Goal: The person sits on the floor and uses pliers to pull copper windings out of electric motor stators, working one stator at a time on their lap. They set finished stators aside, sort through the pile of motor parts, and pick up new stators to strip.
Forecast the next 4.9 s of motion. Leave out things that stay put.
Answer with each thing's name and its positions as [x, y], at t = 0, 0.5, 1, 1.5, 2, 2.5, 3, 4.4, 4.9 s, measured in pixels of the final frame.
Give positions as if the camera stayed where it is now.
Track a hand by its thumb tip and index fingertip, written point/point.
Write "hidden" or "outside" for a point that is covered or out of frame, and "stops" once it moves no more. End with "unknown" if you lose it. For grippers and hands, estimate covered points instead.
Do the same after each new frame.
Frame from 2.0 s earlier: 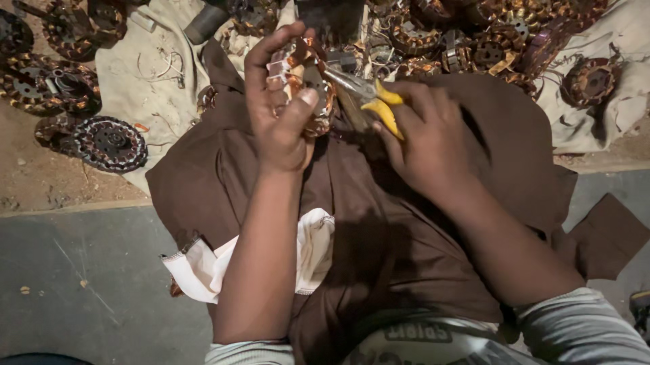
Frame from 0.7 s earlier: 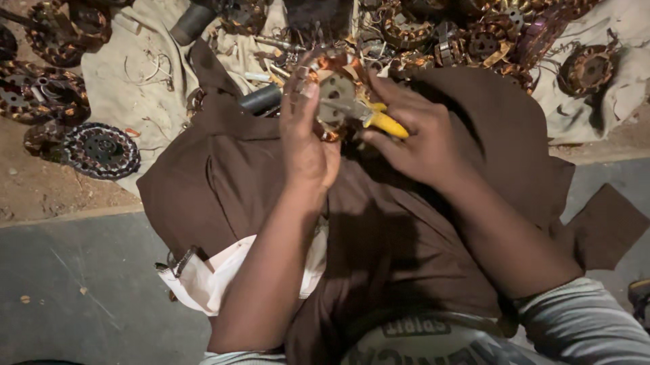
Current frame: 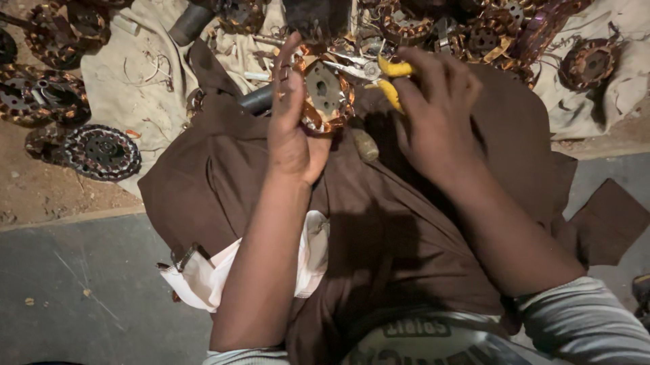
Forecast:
round motor stator with copper windings: [319, 89] [308, 92] [332, 69] [319, 68] [321, 78] [314, 77] [318, 78] [320, 75] [326, 76]
yellow-handled long-nose pliers: [377, 72] [369, 86] [370, 104] [391, 55] [373, 78] [371, 75] [371, 71] [372, 69] [369, 87]
left hand: [293, 74]/[297, 39] [296, 75]/[295, 36] [310, 51]/[299, 33] [292, 62]/[284, 22] [319, 84]/[305, 25] [281, 77]/[280, 11] [289, 65]/[283, 23] [318, 71]/[301, 20] [305, 75]/[319, 13]
right hand: [394, 113]/[393, 82] [373, 113]/[376, 98] [370, 123]/[360, 115] [397, 95]/[398, 65] [379, 107]/[385, 82] [378, 109]/[380, 84] [385, 104]/[387, 76] [377, 96]/[383, 72] [371, 108]/[362, 117]

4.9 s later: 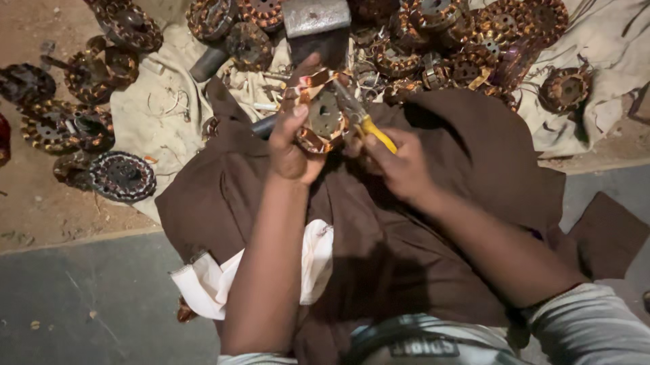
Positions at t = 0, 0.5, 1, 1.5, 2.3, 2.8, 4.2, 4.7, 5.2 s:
round motor stator with copper windings: [322, 112] [307, 108] [328, 122] [334, 120] [340, 121] [339, 115] [325, 123] [333, 121] [331, 121]
yellow-handled long-nose pliers: [364, 122] [401, 90] [369, 108] [376, 108] [379, 128] [385, 100] [404, 111] [382, 110] [383, 101]
left hand: [302, 111]/[314, 58] [261, 114]/[284, 62] [285, 105]/[308, 79] [291, 97]/[322, 82] [323, 112]/[330, 75] [310, 106]/[313, 74] [280, 111]/[316, 64] [303, 108]/[311, 60] [284, 96]/[321, 65]
right hand: [367, 140]/[359, 149] [402, 122]/[405, 97] [382, 135]/[382, 111] [388, 133]/[389, 110] [389, 135]/[389, 132] [392, 136]/[392, 110] [392, 130]/[394, 118] [395, 134]/[392, 106] [398, 128]/[394, 104]

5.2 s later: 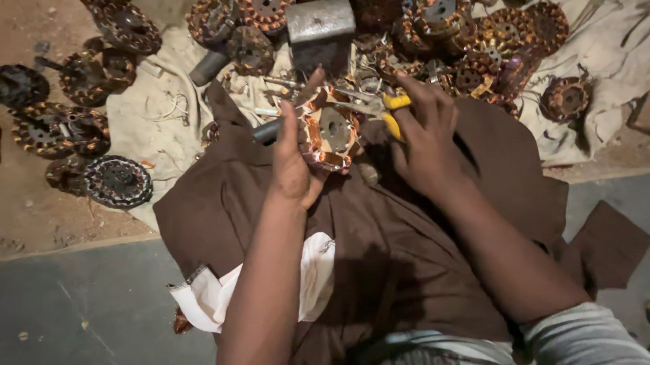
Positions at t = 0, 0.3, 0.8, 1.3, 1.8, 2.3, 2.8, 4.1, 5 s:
yellow-handled long-nose pliers: [382, 107] [382, 108] [385, 108] [380, 120] [370, 144] [362, 152] [364, 149] [362, 151] [373, 171]
left hand: [282, 102]/[320, 71] [292, 102]/[323, 77] [301, 101]/[324, 76] [311, 104]/[329, 71] [288, 105]/[309, 72] [303, 118]/[319, 82] [305, 118]/[321, 84] [314, 119]/[321, 82] [331, 133]/[338, 89]
right hand: [397, 135]/[393, 111] [397, 138]/[392, 113] [400, 139]/[397, 116] [378, 146]/[389, 127] [382, 166]/[361, 161] [373, 174]/[356, 168] [375, 171]/[357, 165] [368, 168]/[354, 165] [384, 176]/[371, 199]

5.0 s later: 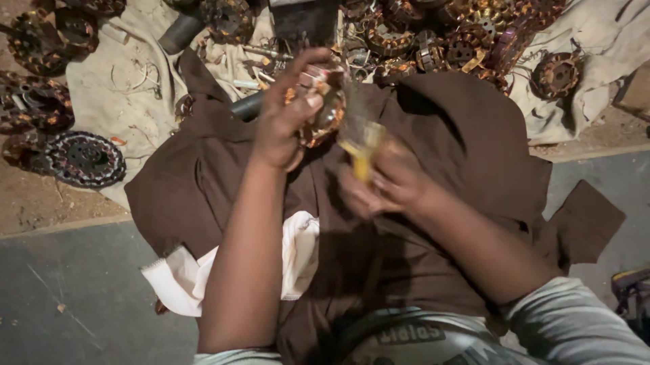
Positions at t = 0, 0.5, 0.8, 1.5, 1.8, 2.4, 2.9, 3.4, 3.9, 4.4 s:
round motor stator with copper windings: [319, 103] [294, 95] [297, 105] [293, 101] [294, 97] [291, 82] [306, 107] [308, 102] [303, 103] [306, 117]
yellow-handled long-nose pliers: [361, 145] [354, 102] [347, 136] [347, 129] [345, 144] [391, 72] [370, 90] [363, 98] [371, 92] [357, 99]
left hand: [317, 105]/[324, 57] [290, 101]/[263, 30] [235, 74]/[291, 43] [261, 81]/[258, 46] [281, 90]/[256, 52] [305, 111]/[300, 58] [288, 114]/[296, 50] [310, 127]/[299, 54] [318, 133]/[259, 44] [254, 94]/[288, 47]
right hand: [372, 150]/[358, 174] [362, 131]/[360, 114] [360, 157]/[344, 152] [353, 152]/[362, 125] [341, 175]/[346, 168] [386, 101]/[372, 93] [382, 122]/[383, 94] [374, 127]/[374, 98] [373, 121]/[378, 99] [369, 125]/[370, 96]

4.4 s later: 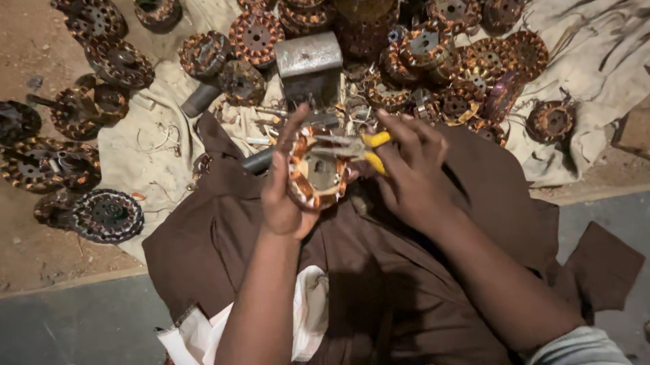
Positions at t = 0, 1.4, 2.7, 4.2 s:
round motor stator with copper windings: [318, 167] [320, 176] [319, 162] [299, 161]
yellow-handled long-nose pliers: [364, 148] [366, 167] [366, 142] [363, 170]
left hand: [272, 151]/[302, 108] [301, 160]/[324, 115] [303, 153]/[307, 112] [304, 184]/[299, 121]
right hand: [376, 171]/[375, 145] [369, 176]/[365, 180] [388, 175]/[379, 151] [383, 192]/[369, 191]

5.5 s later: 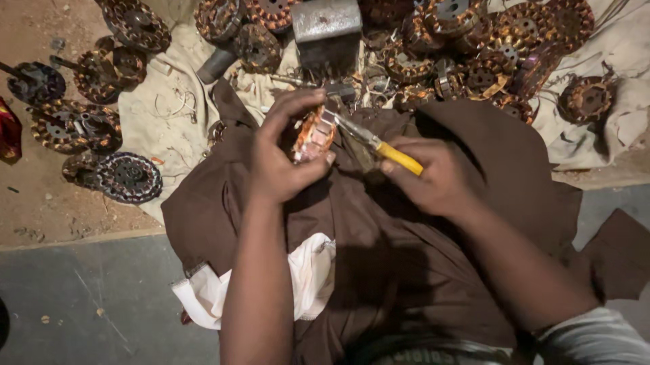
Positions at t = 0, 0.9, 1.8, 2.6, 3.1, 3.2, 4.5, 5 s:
round motor stator with copper windings: [314, 135] [307, 133] [307, 119] [306, 136] [303, 129] [304, 131] [336, 142] [333, 143]
yellow-handled long-nose pliers: [378, 146] [372, 162] [389, 181] [369, 155] [371, 161] [371, 153] [377, 118] [378, 123]
left hand: [329, 153]/[322, 98] [318, 162]/[307, 108] [305, 135]/[289, 79] [318, 158]/[309, 106] [309, 150]/[304, 91] [279, 143]/[291, 74] [303, 119]/[339, 93] [305, 118]/[339, 102]
right hand: [384, 168]/[384, 166] [404, 167]/[372, 179] [387, 198]/[403, 190] [382, 179]/[372, 170] [386, 182]/[368, 176] [379, 177]/[370, 175] [399, 141]/[402, 125] [400, 150]/[390, 126]

